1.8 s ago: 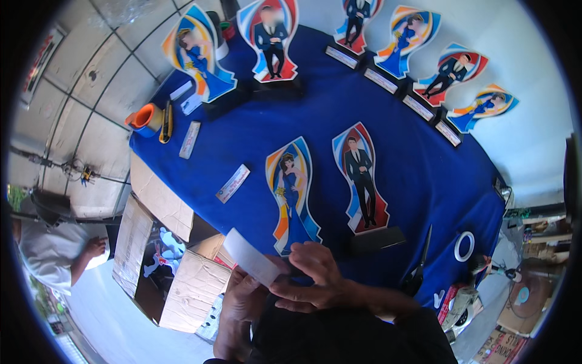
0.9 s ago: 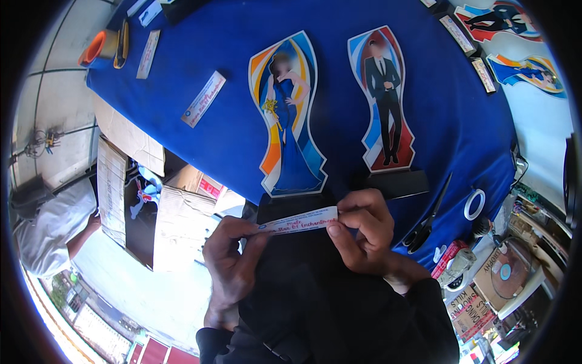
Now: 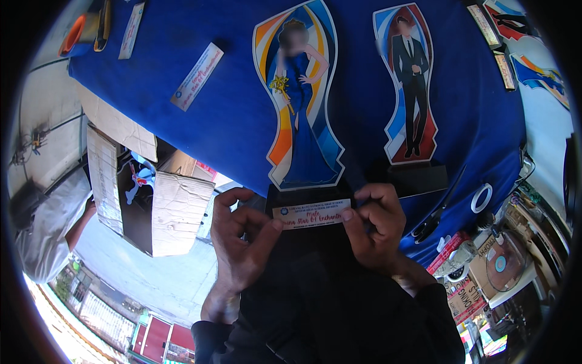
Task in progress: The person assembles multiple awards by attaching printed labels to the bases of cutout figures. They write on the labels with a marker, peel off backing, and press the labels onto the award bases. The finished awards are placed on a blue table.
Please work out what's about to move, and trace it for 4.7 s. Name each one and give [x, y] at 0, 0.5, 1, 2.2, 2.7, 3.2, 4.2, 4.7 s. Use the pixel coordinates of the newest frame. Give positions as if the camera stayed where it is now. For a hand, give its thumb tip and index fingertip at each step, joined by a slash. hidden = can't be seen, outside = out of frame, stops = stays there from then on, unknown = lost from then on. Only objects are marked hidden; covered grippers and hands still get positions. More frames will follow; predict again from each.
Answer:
printed award label: [311, 215] [312, 214] [311, 213] [310, 213] [311, 212] [318, 199] [322, 173] [330, 173]
left hand: [275, 221]/[248, 192] [274, 217]/[248, 193] [272, 214]/[246, 193] [274, 216]/[248, 201] [278, 213]/[253, 199] [287, 204]/[267, 184] [289, 168]/[273, 148] [297, 174]/[281, 151]
right hand: [344, 212]/[355, 220] [343, 212]/[357, 220] [343, 210]/[356, 219] [342, 211]/[356, 220] [343, 208]/[357, 219] [349, 201]/[361, 202] [350, 177]/[360, 179] [353, 164]/[369, 168]

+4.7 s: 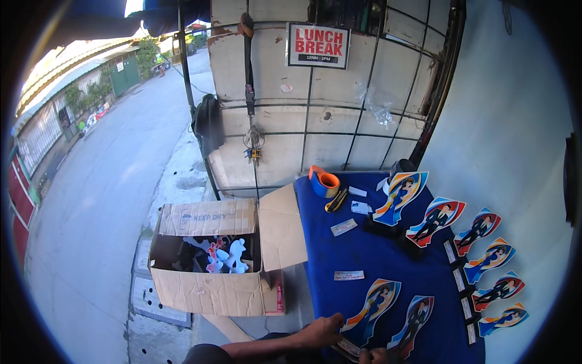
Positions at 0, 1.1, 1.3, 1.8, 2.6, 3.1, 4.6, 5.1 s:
printed award label: [350, 348] [341, 347] [339, 347] [340, 347] [362, 345] [377, 346] hidden hidden
blue-gown woman cutout: [371, 311] [371, 311] [371, 311] [371, 311] [353, 270] [365, 266] [405, 309] [385, 349]
black award base: [351, 346] [351, 346] [351, 346] [351, 346] [364, 341] [382, 344] [419, 351] outside
left hand: [340, 336]/[340, 324] [328, 334]/[328, 321] [326, 334]/[323, 322] [318, 331]/[319, 317] [346, 325]/[347, 305] [359, 317]/[356, 292] [397, 335]/[415, 335] outside
right hand: [362, 351]/[366, 359] [356, 355]/[359, 361] [352, 355]/[354, 362] [352, 355]/[357, 362] [361, 340]/[386, 334] [392, 344]/[411, 336] outside outside

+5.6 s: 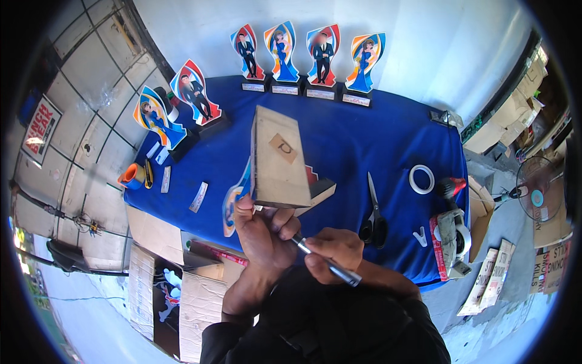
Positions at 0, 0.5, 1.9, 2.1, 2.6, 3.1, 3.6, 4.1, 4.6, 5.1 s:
printed award label: hidden [222, 138] [292, 148] [292, 148] [292, 152] [288, 153] [291, 159] [298, 169] [297, 173] [294, 177]
blue-gown woman cutout: [236, 200] [150, 174] [183, 146] [183, 146] [182, 148] [181, 150] [181, 154] [184, 157] [182, 159] [181, 163]
black award base: [279, 157] [222, 138] [291, 148] [291, 149] [290, 153] [287, 154] [291, 159] [297, 168] [296, 171] [294, 173]
silver marker: [326, 260] [399, 220] [373, 201] [373, 201] [372, 210] [366, 227] [371, 217] [382, 203] [379, 211] [377, 224]
left hand: [247, 198]/[266, 184] [182, 178]/[194, 173] [254, 161]/[239, 147] [252, 164]/[237, 145] [251, 164]/[237, 149] [247, 167]/[235, 148] [251, 173]/[237, 156] [254, 182]/[240, 160] [253, 184]/[238, 163] [251, 189]/[231, 162]
right hand: [308, 252]/[311, 238] [392, 223]/[388, 197] [327, 201]/[331, 180] [328, 202]/[331, 184] [322, 212]/[333, 196] [317, 231]/[326, 213] [323, 212]/[335, 197] [339, 202]/[345, 181] [335, 208]/[347, 189] [328, 223]/[340, 203]

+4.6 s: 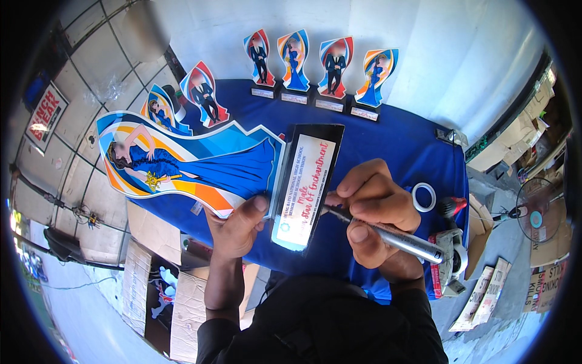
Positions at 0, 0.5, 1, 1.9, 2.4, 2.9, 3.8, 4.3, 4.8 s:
printed award label: [305, 189] [302, 193] [303, 194] [309, 203] [309, 209] [310, 213] [309, 217] [309, 218] [292, 208]
blue-gown woman cutout: [189, 164] [188, 169] [190, 169] [192, 170] [192, 173] [195, 173] [194, 173] [194, 173] [199, 173]
black award base: [304, 187] [302, 190] [303, 191] [308, 198] [308, 203] [309, 207] [309, 210] [309, 211] [293, 204]
silver marker: [384, 235] [381, 247] [382, 246] [398, 226] [405, 225] [410, 222] [415, 214] [416, 214] [428, 208]
left hand: [260, 198]/[246, 175] [258, 202]/[240, 173] [259, 204]/[243, 176] [264, 210]/[250, 196] [265, 217]/[250, 200] [267, 217]/[252, 199] [263, 227]/[247, 188] [263, 227]/[249, 193] [245, 213]/[248, 188]
right hand: [342, 229]/[354, 211] [334, 243]/[346, 224] [339, 243]/[350, 222] [354, 218]/[371, 198] [361, 216]/[379, 192] [365, 213]/[384, 188] [374, 201]/[392, 180] [373, 200]/[390, 179] [435, 226]/[409, 177]

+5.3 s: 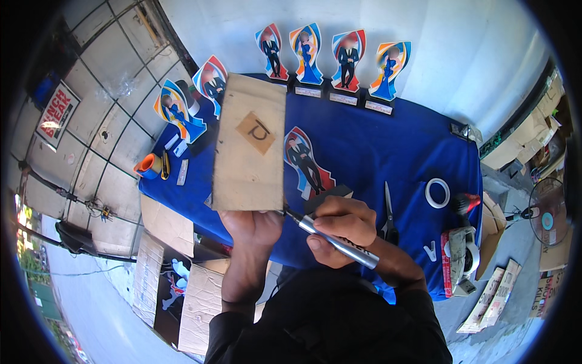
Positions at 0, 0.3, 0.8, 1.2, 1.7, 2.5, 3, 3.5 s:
printed award label: [298, 187] [295, 179] [289, 166] [319, 169] [272, 101] [259, 99] stops
blue-gown woman cutout: [214, 177] [218, 182] [216, 143] [306, 85] [275, 62] [259, 67] stops
black award base: [250, 144] [257, 155] [297, 165] [318, 166] [274, 99] [261, 97] stops
silver marker: [332, 238] [324, 244] [351, 204] [342, 126] [288, 82] [298, 118] [383, 188] hidden
suited man cutout award: [211, 84] [211, 84] [211, 84] [211, 84] [211, 84] [211, 84] [216, 92] [233, 133]
left hand: [214, 170]/[236, 157] [215, 186]/[240, 164] [253, 178]/[256, 153] [303, 152]/[297, 146] [248, 142]/[241, 142] [228, 139]/[218, 134] [224, 114]/[222, 112] [245, 159]/[244, 156]
right hand: [306, 238]/[318, 223] [293, 236]/[301, 224] [331, 191]/[329, 186] [328, 133]/[328, 127] [281, 85]/[285, 80] [292, 121]/[298, 121] [372, 186]/[377, 197] [371, 308]/[370, 308]

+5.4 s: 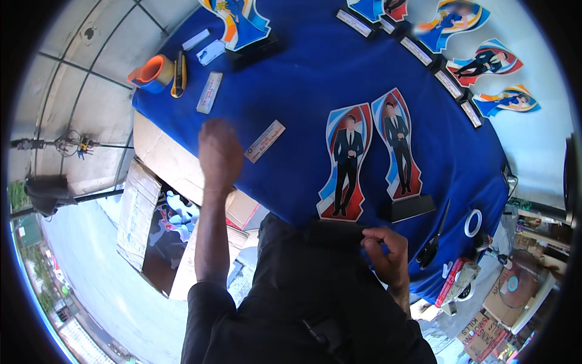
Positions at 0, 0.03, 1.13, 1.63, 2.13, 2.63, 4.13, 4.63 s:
printed award label: [354, 23] [354, 23] [354, 23] [354, 23] [320, 43] [335, 161] [278, 181] [278, 184]
blue-gown woman cutout: [366, 7] [366, 7] [366, 7] [366, 7] outside [443, 50] [484, 105] [350, 63]
black award base: [356, 21] [356, 21] [356, 21] [356, 21] [324, 38] [343, 149] [287, 166] [282, 174]
left hand: [231, 133]/[232, 120] [228, 131]/[227, 119] [229, 127]/[231, 118] [248, 141]/[250, 130] [299, 112]/[272, 89] [342, 150]/[308, 86] [263, 157]/[271, 119] [259, 153]/[264, 140]
right hand: [365, 242]/[364, 232] [365, 241]/[364, 232] [358, 231]/[359, 223] [391, 58]/[396, 50] [357, 1]/outside [442, 95]/[386, 28] [481, 97]/[446, 71] [338, 80]/[367, 51]

